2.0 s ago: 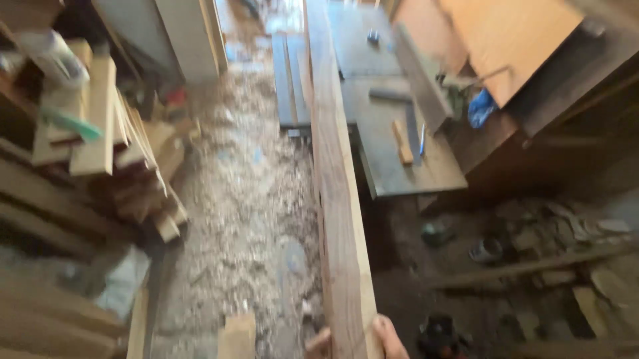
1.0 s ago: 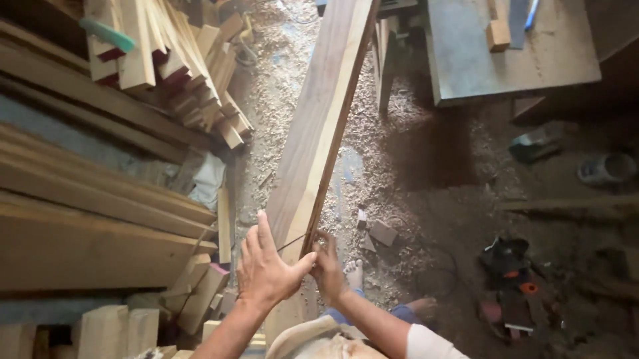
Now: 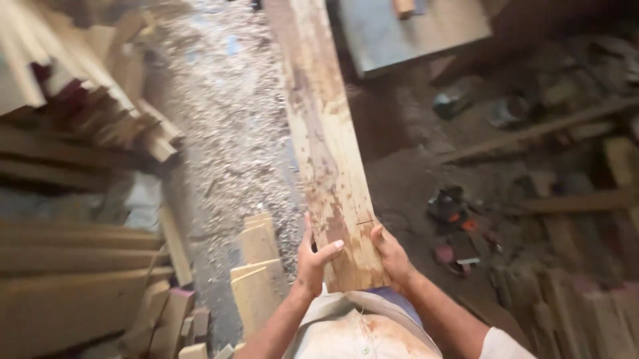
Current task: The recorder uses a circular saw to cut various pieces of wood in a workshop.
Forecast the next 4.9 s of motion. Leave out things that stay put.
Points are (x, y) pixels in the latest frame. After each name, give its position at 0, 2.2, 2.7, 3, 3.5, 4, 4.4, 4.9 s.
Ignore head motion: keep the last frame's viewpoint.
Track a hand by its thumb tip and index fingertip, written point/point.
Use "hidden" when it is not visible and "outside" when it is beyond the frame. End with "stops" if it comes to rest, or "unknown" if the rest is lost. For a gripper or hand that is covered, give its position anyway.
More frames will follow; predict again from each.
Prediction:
long wooden plank: (323, 140) hidden (363, 151) (365, 159) (375, 170) (388, 204) (397, 206) (398, 198)
orange and grey circular saw: (449, 209) (489, 239) (517, 291) (480, 318) (441, 314) (439, 317) (443, 319) (440, 313)
left hand: (341, 243)/(315, 208) (373, 208)/(373, 207) (359, 211)/(357, 194) (354, 221)/(340, 199) (399, 268)/(396, 230) (394, 266)/(396, 233) (394, 267)/(400, 230) (397, 261)/(402, 231)
right hand: (382, 222)/(353, 214) (478, 266)/(472, 253) (504, 343)/(515, 333) outside outside/(443, 346) outside/(446, 350) outside/(450, 356) outside/(447, 357)

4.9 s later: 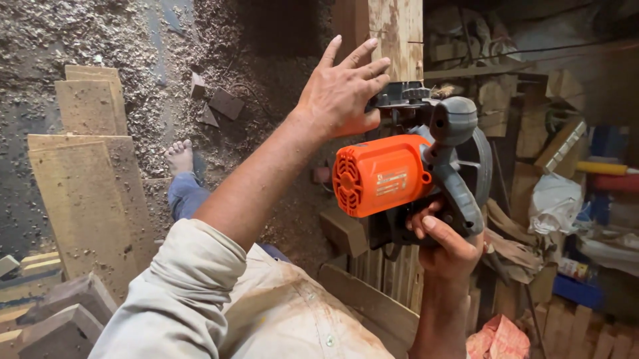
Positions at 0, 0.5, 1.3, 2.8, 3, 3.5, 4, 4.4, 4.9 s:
long wooden plank: (387, 36) (384, 7) outside (386, 19) (387, 10) (385, 20) (387, 19) (388, 16) (390, 12)
left hand: (372, 116)/(384, 79) (380, 124)/(389, 67) (382, 126)/(391, 80) (376, 106)/(389, 71) (376, 107)/(388, 73) (373, 113)/(386, 77) (377, 110)/(388, 75) (376, 107)/(389, 72) (378, 103)/(388, 69)

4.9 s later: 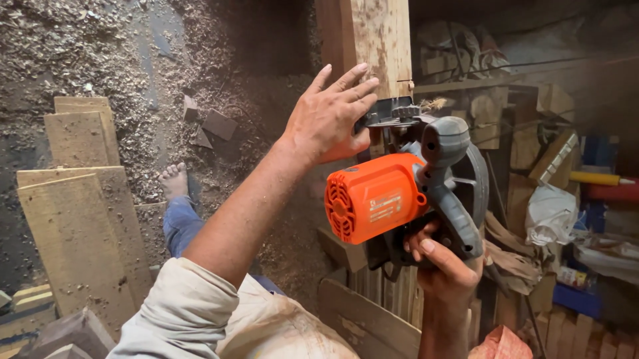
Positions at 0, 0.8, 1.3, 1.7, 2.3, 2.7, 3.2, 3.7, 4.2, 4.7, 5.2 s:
long wooden plank: (369, 42) (371, 33) (372, 37) (370, 30) (371, 30) (369, 26) (368, 26) (371, 18) (372, 12) (366, 3) (371, 38)
orange and grey circular saw: (411, 187) (414, 185) (416, 185) (416, 181) (416, 177) (416, 176) (416, 174) (417, 174) (418, 171) (412, 180) (415, 182)
left hand: (362, 130)/(370, 97) (366, 131)/(374, 93) (366, 129)/(374, 93) (366, 126)/(374, 92) (364, 123)/(374, 87) (365, 122)/(376, 83) (366, 120)/(375, 83) (367, 118)/(377, 83) (367, 116)/(376, 79) (363, 123)/(375, 84) (366, 129)/(373, 92)
right hand: (432, 245)/(430, 224) (436, 241)/(433, 219) (437, 238)/(437, 216) (437, 231)/(439, 206) (438, 228)/(437, 206) (441, 226)/(438, 211) (441, 226)/(439, 207) (444, 227)/(442, 207) (442, 225)/(440, 208) (435, 228)/(435, 211) (438, 234)/(436, 210)

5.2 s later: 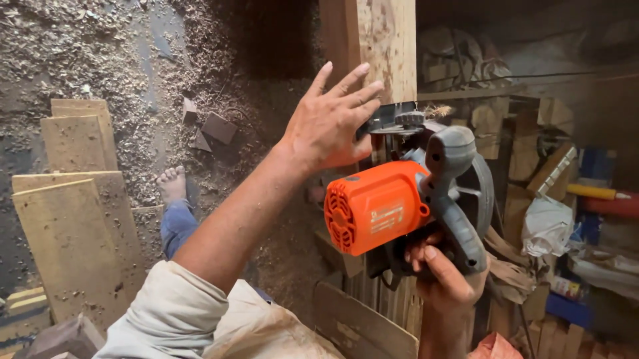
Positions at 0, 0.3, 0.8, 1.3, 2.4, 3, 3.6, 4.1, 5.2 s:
long wooden plank: (373, 45) (374, 36) (373, 39) (374, 41) (380, 1) outside outside outside outside
orange and grey circular saw: (412, 194) (414, 187) (413, 187) (413, 187) (416, 193) (408, 216) (406, 215) (398, 206) (411, 198)
left hand: (364, 137)/(374, 100) (363, 132)/(375, 95) (363, 130)/(376, 91) (364, 129)/(376, 93) (367, 132)/(382, 92) (369, 145)/(376, 61) (366, 145)/(379, 66) (358, 142)/(381, 93) (351, 133)/(388, 85)
right hand: (434, 249)/(432, 224) (435, 245)/(432, 229) (436, 243)/(433, 221) (437, 244)/(433, 225) (435, 243)/(433, 226) (418, 268)/(418, 250) (413, 266)/(414, 247) (410, 261)/(409, 246) (402, 249)/(406, 241)

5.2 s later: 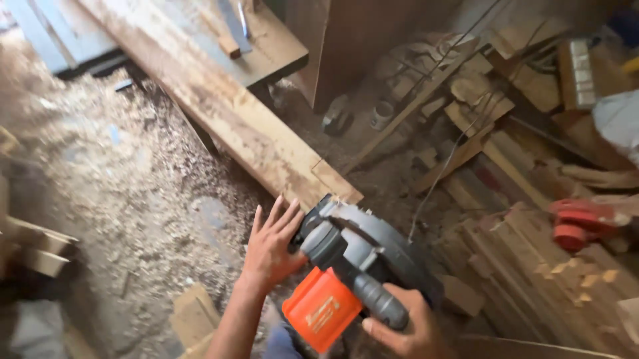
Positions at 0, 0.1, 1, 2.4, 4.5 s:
long wooden plank: (215, 100) (212, 95) (254, 169) (282, 198) (273, 173)
orange and grey circular saw: (357, 277) (357, 279) (348, 277) (339, 276) (428, 277)
left hand: (302, 255)/(301, 212) (296, 256)/(300, 212) (289, 257)/(286, 218) (296, 255)/(292, 220) (277, 190)/(242, 182)
right hand: (372, 323)/(377, 311) (370, 326)/(374, 312) (371, 326)/(374, 310) (376, 318)/(370, 299) (457, 323)/(464, 321)

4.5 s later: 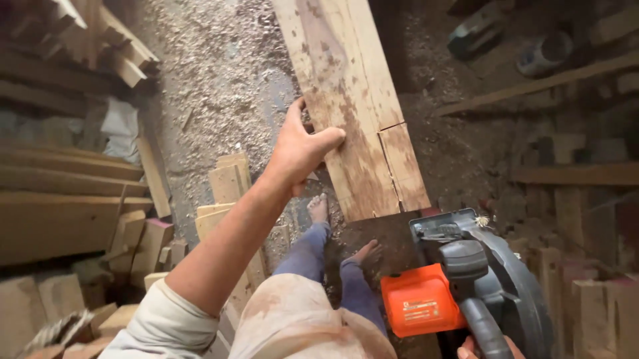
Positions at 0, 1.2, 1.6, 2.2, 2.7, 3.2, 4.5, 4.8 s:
long wooden plank: (346, 105) (342, 105) (349, 113) (348, 116) (345, 116) (340, 112) (347, 149) (358, 146)
orange and grey circular saw: (464, 289) (473, 273) (470, 272) (464, 270) (459, 273) (455, 273) (380, 269) (368, 267)
left hand: (338, 134)/(307, 97) (330, 132)/(282, 94) (329, 130)/(291, 91) (354, 189)/(305, 144) (351, 191)/(307, 150) (350, 201)/(307, 148) (336, 213)/(347, 176) (345, 202)/(353, 170)
right hand: (460, 348)/(469, 351) (481, 323)/(488, 312) (479, 322)/(485, 310) (471, 320)/(478, 302) (466, 320)/(471, 301) (464, 322)/(468, 305) (381, 352)/(392, 323) (380, 343)/(384, 316)

